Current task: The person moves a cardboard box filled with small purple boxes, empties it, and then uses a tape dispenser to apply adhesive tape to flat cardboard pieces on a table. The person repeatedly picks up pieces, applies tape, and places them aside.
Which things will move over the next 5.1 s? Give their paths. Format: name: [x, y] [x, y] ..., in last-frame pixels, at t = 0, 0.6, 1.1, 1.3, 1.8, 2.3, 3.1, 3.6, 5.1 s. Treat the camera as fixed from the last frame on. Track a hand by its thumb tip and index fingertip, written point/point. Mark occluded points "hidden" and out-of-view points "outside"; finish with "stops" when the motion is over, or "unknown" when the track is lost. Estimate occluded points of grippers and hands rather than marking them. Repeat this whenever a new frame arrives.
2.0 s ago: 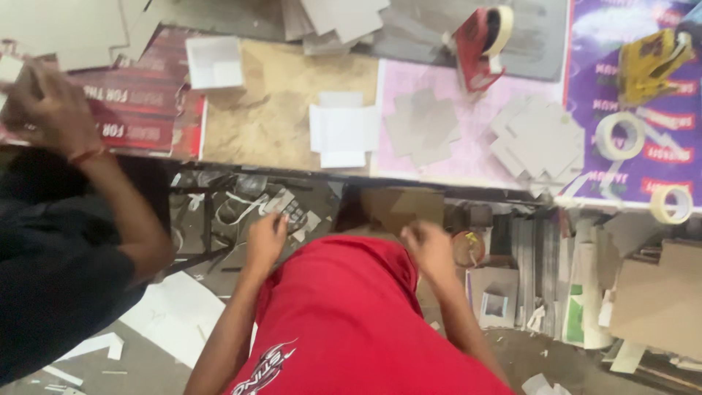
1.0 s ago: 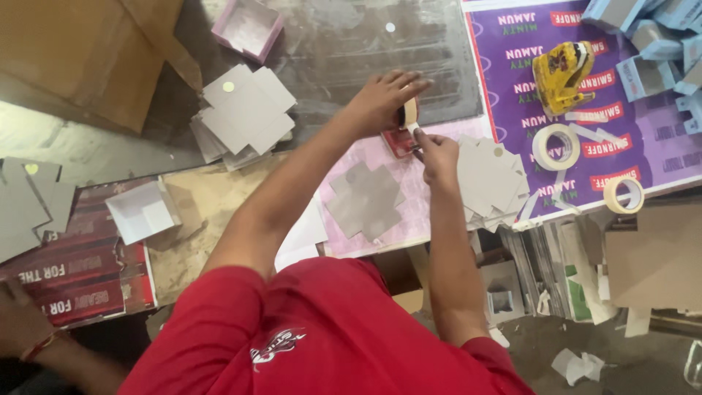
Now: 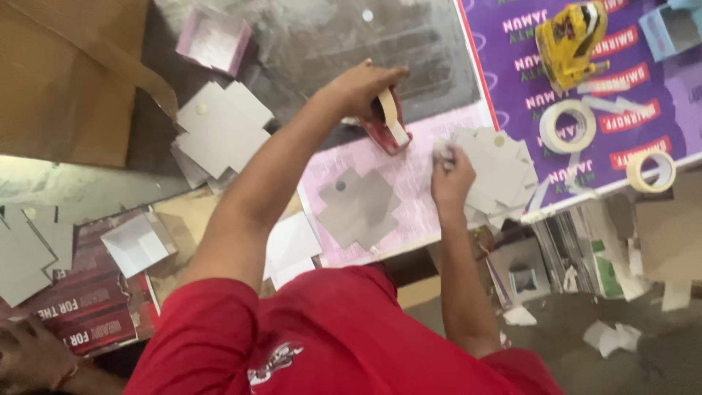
red tape dispenser with masking tape: [385, 121] [383, 119] [383, 118] [383, 117] [385, 112] [383, 111] [376, 102] stops
short masking tape strip: [442, 150] [425, 106] [439, 136] [446, 126] [463, 100] [512, 52] [404, 114] [403, 124] hidden
masking tape strip: hidden hidden hidden hidden hidden [470, 121] [362, 147] [366, 139] [354, 116]
left hand: [375, 123]/[411, 72] [370, 119]/[412, 68] [371, 119]/[404, 67] [373, 118]/[401, 65] [363, 115]/[387, 88] [368, 105]/[389, 87] [362, 155]/[366, 140] [357, 130]/[359, 134] [348, 97]/[347, 94]
right hand: [431, 148]/[447, 137] [398, 137]/[426, 110] [425, 161]/[448, 144] [438, 152]/[460, 134] [437, 144]/[466, 101] [477, 114]/[524, 67] [367, 153]/[414, 127] [367, 143]/[405, 120] [343, 148]/[365, 115]

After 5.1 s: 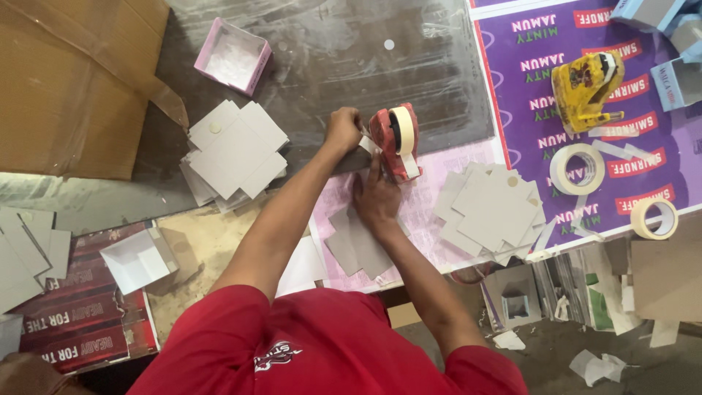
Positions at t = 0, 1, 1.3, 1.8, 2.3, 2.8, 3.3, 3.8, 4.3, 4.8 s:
short masking tape strip: hidden [365, 174] [368, 161] [366, 145] [371, 148] stops
masking tape strip: [367, 145] [365, 130] [365, 130] hidden hidden hidden hidden hidden hidden hidden
left hand: [362, 125]/[361, 122] [370, 170]/[373, 142] [373, 143]/[372, 144] [369, 134]/[369, 131] [376, 139]/[363, 129] [380, 165]/[367, 103] [388, 138]/[407, 104] [388, 134]/[410, 98] [384, 140]/[406, 71] [385, 141]/[401, 74]
right hand: [354, 176]/[379, 146] [369, 165]/[370, 162] [370, 152]/[374, 145] [370, 142]/[371, 134] [370, 172]/[374, 169] [411, 140]/[412, 149] [433, 165]/[425, 170] [406, 129]/[402, 146] [415, 163]/[409, 167] [432, 197]/[434, 196]

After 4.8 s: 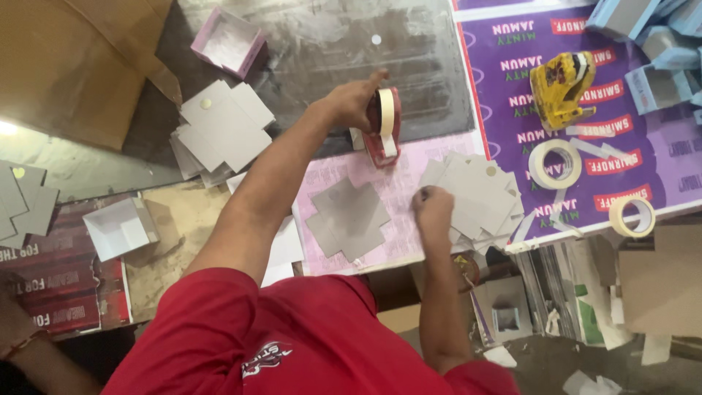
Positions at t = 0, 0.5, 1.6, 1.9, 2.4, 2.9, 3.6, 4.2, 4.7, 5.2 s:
red tape dispenser with masking tape: [382, 128] [382, 128] [379, 143] [379, 143] [379, 143] [379, 143] [380, 129] [383, 131] [383, 127] [407, 115]
masking tape strip: [421, 193] [420, 146] [413, 118] [402, 121] [398, 125] [401, 123] [403, 115] stops
masking tape strip: hidden hidden hidden hidden hidden hidden hidden hidden [415, 214] [424, 161]
left hand: [370, 135]/[386, 72] [368, 134]/[387, 74] [403, 117]/[405, 116] [392, 116]/[393, 107] [392, 110]/[395, 107] [397, 92]/[400, 92] [388, 75]/[395, 87] [391, 68]/[398, 90] [393, 67]/[397, 84] [421, 170]/[443, 134]
right hand: [416, 194]/[418, 194] [421, 155]/[425, 142] [403, 122]/[399, 129] [396, 128]/[398, 135] [391, 134]/[400, 144] [393, 136]/[396, 126] [378, 145]/[380, 157] [397, 196]/[390, 202] [413, 209]/[417, 213] [423, 154]/[423, 173]

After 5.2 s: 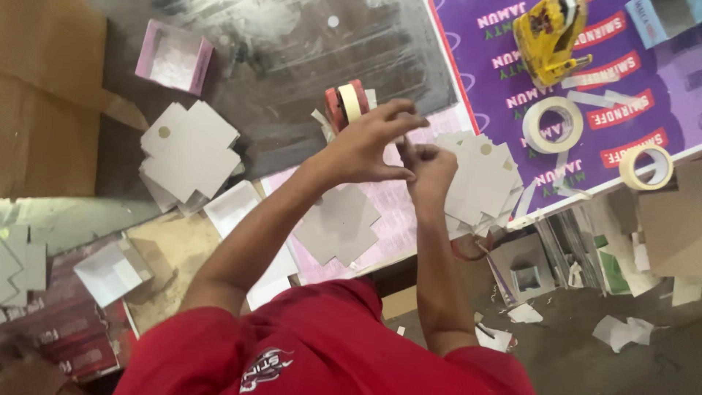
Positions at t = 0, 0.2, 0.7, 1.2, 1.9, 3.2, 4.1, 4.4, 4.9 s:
red tape dispenser with masking tape: [347, 110] [347, 110] [347, 110] [347, 110] [347, 110] [357, 126] [352, 130] stops
masking tape strip: [407, 148] [398, 132] [382, 111] [373, 112] [374, 119] [374, 114] stops
left hand: [401, 163]/[417, 122] [390, 129]/[405, 113] [374, 85]/[380, 85] [371, 82]/[376, 76] [375, 88]/[383, 76] [373, 74]/[363, 71] [356, 57]/[369, 80] [358, 54]/[368, 78] [361, 56]/[373, 81]
right hand: [404, 140]/[408, 160] [396, 127]/[396, 150] [379, 118]/[381, 118] [369, 119]/[380, 129] [368, 121]/[382, 132] [354, 150]/[376, 128] [391, 187]/[386, 180] [401, 179]/[406, 171] [376, 162]/[371, 163]

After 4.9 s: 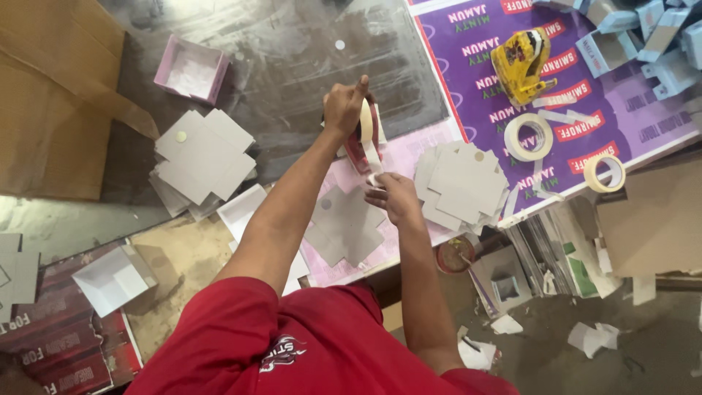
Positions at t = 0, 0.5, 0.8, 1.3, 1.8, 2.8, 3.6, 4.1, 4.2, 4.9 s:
masking tape strip: hidden hidden hidden [383, 177] [437, 183] [354, 105] [353, 121] [351, 120] [350, 118] hidden
left hand: [367, 77]/[373, 100] [372, 76]/[377, 100] [373, 76]/[378, 100] [369, 74]/[377, 99] [372, 80]/[373, 83] [346, 109]/[347, 104] [348, 132]/[341, 127] [343, 135]/[331, 136] [338, 133]/[327, 134] [357, 131]/[384, 95]
right hand: [376, 172]/[370, 175] [394, 183]/[378, 172] [397, 188]/[388, 178] [387, 188]/[383, 183] [446, 179]/[464, 161] [372, 109]/[374, 108] [366, 122]/[377, 105] [371, 122]/[379, 106] [375, 120]/[380, 106] [375, 147]/[376, 157]

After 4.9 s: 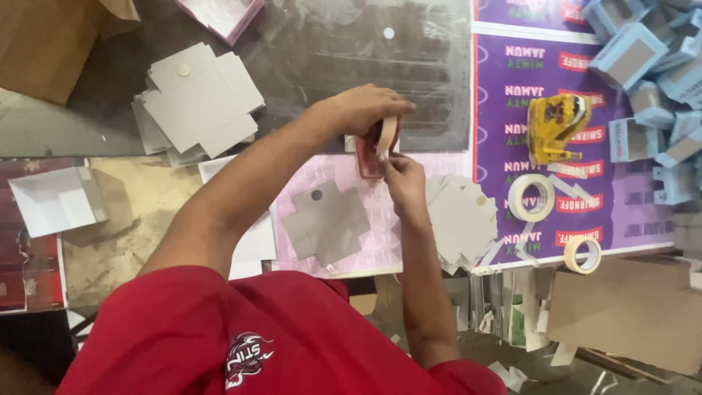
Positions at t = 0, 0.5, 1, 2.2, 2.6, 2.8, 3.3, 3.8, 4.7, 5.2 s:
masking tape strip: hidden hidden [392, 208] [401, 106] [377, 101] [374, 116] [375, 119] [377, 117] [371, 103] hidden
left hand: [372, 132]/[414, 108] [367, 127]/[405, 101] [361, 121]/[405, 95] [381, 95]/[388, 78] [362, 98]/[359, 95] [358, 116]/[353, 116] [354, 115]/[357, 115] [361, 121]/[351, 115] [343, 110]/[342, 87] [371, 108]/[407, 89]
right hand: [384, 154]/[381, 164] [385, 193]/[377, 198] [389, 198]/[394, 205] [409, 122]/[418, 104] [391, 98]/[393, 84] [389, 117]/[397, 101] [387, 123]/[401, 103] [397, 123]/[407, 106] [417, 104]/[420, 95] [389, 133]/[373, 146]

